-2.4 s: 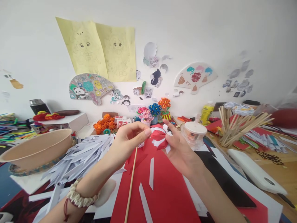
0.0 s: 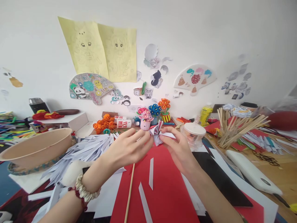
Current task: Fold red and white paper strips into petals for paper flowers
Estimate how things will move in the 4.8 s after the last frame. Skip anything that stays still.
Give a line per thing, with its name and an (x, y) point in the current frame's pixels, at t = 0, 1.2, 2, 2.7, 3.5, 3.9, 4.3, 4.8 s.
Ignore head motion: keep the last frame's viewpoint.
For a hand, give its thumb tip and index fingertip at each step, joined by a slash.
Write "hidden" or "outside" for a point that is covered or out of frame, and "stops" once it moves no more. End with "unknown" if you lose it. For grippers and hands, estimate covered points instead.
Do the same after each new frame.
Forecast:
red and white folded paper flower: (159, 133) (156, 142) (157, 144) (157, 145) (158, 143) (157, 142) (153, 142) (152, 143)
left hand: (148, 141)/(152, 142) (146, 135)/(144, 141) (148, 136)/(148, 136) (152, 136)/(152, 140) (148, 135)/(149, 138) stops
right hand: (160, 135)/(164, 134) (152, 144)/(152, 141) (150, 144)/(151, 143) (150, 144)/(150, 144) (152, 141)/(151, 139) (154, 138)/(155, 132) (164, 138)/(159, 142) (164, 143)/(164, 148)

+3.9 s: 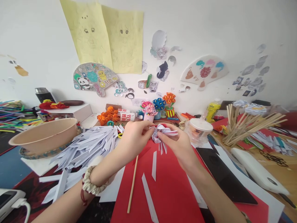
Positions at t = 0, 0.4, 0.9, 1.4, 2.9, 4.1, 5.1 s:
red and white folded paper flower: (162, 135) (157, 135) (157, 136) (156, 135) (138, 133) (136, 124) (138, 129)
left hand: (152, 128)/(157, 129) (150, 128)/(153, 128) (151, 129)/(154, 129) (152, 130)/(155, 130) (141, 121)/(132, 125) (134, 113)/(133, 113) (132, 116)/(138, 121)
right hand: (159, 131)/(160, 125) (169, 132)/(164, 135) (169, 137)/(169, 142) (170, 137)/(171, 144) (145, 124)/(142, 129) (148, 116)/(146, 118) (144, 118)/(149, 125)

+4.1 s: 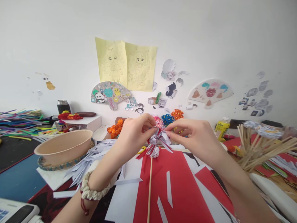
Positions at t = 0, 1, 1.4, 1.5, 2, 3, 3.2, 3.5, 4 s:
red and white folded paper flower: (158, 140) (160, 146) (164, 146) (163, 146) (163, 148) (159, 147) (159, 148) (161, 147) (170, 147)
left hand: (156, 130)/(155, 130) (154, 132)/(159, 138) (157, 134)/(159, 142) (157, 134)/(159, 142) (159, 135)/(163, 142) (154, 134)/(158, 142) (153, 137)/(159, 144) (156, 136)/(163, 144) (164, 139)/(168, 148)
right hand: (169, 133)/(167, 135) (168, 135)/(170, 142) (169, 133)/(167, 139) (169, 134)/(167, 140) (170, 136)/(172, 143) (166, 140)/(164, 147) (167, 143)/(165, 150) (168, 137)/(166, 144) (169, 132)/(169, 135)

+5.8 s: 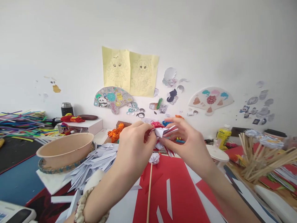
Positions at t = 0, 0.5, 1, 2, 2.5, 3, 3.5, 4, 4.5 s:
red and white folded paper flower: (163, 134) (164, 144) (167, 144) (170, 142) (169, 143) (168, 137) (173, 132) (177, 128) (179, 130)
left hand: (149, 133)/(156, 136) (152, 140)/(155, 150) (154, 141)/(160, 146) (158, 136)/(163, 139) (156, 138)/(162, 141) (153, 131)/(159, 133) (168, 137)/(162, 121) (163, 137)/(172, 132) (162, 137)/(172, 133)
right hand: (161, 136)/(163, 126) (172, 137)/(165, 140) (177, 135)/(170, 139) (183, 137)/(185, 149) (178, 140)/(177, 144) (162, 140)/(162, 141) (168, 133)/(168, 137) (174, 131)/(172, 132) (172, 135)/(174, 135)

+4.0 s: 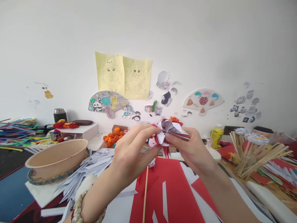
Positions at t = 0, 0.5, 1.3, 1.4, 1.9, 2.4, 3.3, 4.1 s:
red and white folded paper flower: (167, 132) (169, 134) (167, 133) (167, 133) (166, 148) (169, 154) (165, 138) (162, 138)
left hand: (154, 141)/(161, 137) (154, 141)/(162, 137) (163, 146)/(160, 139) (160, 142)/(155, 135) (162, 157)/(161, 144) (167, 166)/(162, 152) (150, 136)/(152, 137) (148, 135)/(154, 140)
right hand: (164, 135)/(162, 136) (162, 139)/(164, 139) (163, 135)/(162, 139) (163, 137)/(160, 140) (164, 154)/(167, 157) (169, 162)/(166, 161) (159, 144)/(159, 143) (163, 139)/(157, 135)

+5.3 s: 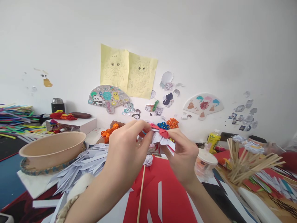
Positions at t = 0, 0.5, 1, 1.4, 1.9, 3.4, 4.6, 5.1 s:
red and white folded paper flower: (161, 136) (161, 138) (163, 138) (163, 138) (165, 140) (160, 135) (157, 139) (152, 141)
left hand: (147, 132)/(151, 138) (150, 131)/(155, 138) (152, 134)/(153, 130) (152, 133)/(153, 131) (154, 133)/(159, 134) (146, 132)/(152, 133) (146, 134)/(145, 135) (150, 132)/(149, 132)
right hand: (163, 140)/(158, 137) (156, 142)/(156, 142) (158, 143)/(160, 146) (158, 144)/(160, 147) (157, 143)/(157, 143) (167, 136)/(163, 134) (162, 132)/(170, 143) (158, 136)/(166, 143)

